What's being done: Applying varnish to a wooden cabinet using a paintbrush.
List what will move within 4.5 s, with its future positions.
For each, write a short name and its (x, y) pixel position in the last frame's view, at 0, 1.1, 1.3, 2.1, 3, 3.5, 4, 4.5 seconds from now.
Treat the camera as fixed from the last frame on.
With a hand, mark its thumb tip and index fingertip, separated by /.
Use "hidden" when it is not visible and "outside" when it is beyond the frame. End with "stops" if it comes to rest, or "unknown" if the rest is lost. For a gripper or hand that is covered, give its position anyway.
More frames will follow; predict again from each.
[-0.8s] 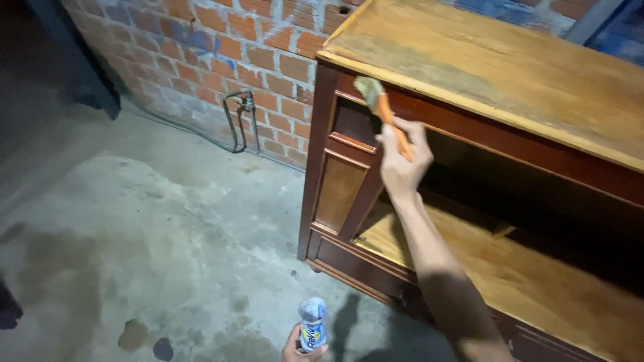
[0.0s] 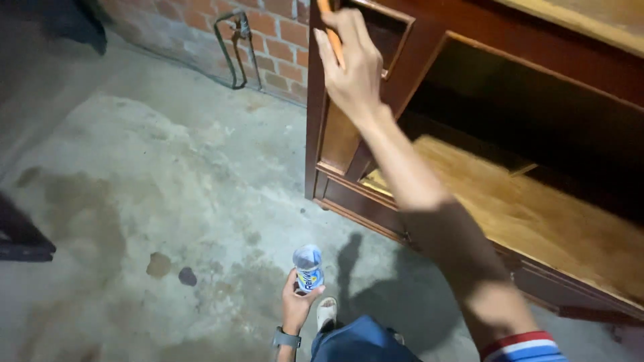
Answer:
orange-handled paintbrush: (329, 22) (459, 292) (467, 293) (446, 212) (410, 133) (426, 175) (449, 203) (438, 218)
clear plastic cup with blue label: (308, 269) (408, 265) (417, 279) (335, 269) (347, 175) (351, 159) (412, 172) (400, 190)
left hand: (324, 286)/(308, 269) (402, 278)/(405, 250) (410, 290)/(417, 261) (351, 286)/(322, 264) (337, 175)/(327, 157) (330, 174)/(341, 145) (382, 170)/(408, 152) (375, 189)/(390, 175)
right hand: (321, 31)/(323, 21) (460, 304)/(462, 294) (467, 295)/(471, 286) (466, 210)/(465, 212) (420, 132)/(417, 136) (445, 177)/(439, 179) (464, 201)/(452, 200) (457, 220)/(443, 216)

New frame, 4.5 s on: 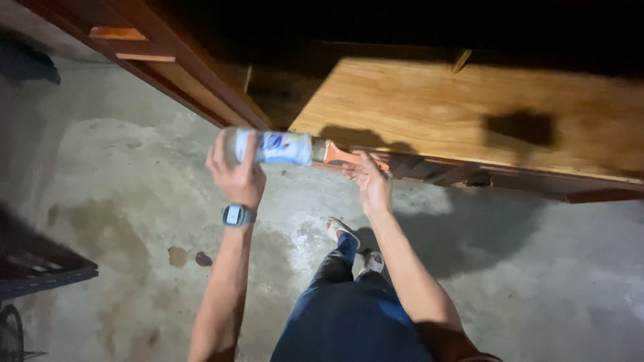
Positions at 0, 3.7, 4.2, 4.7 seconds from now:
orange-handled paintbrush: (345, 157) hidden outside outside
clear plastic cup with blue label: (272, 147) hidden hidden (485, 237)
right hand: (363, 153)/(353, 152) outside outside outside

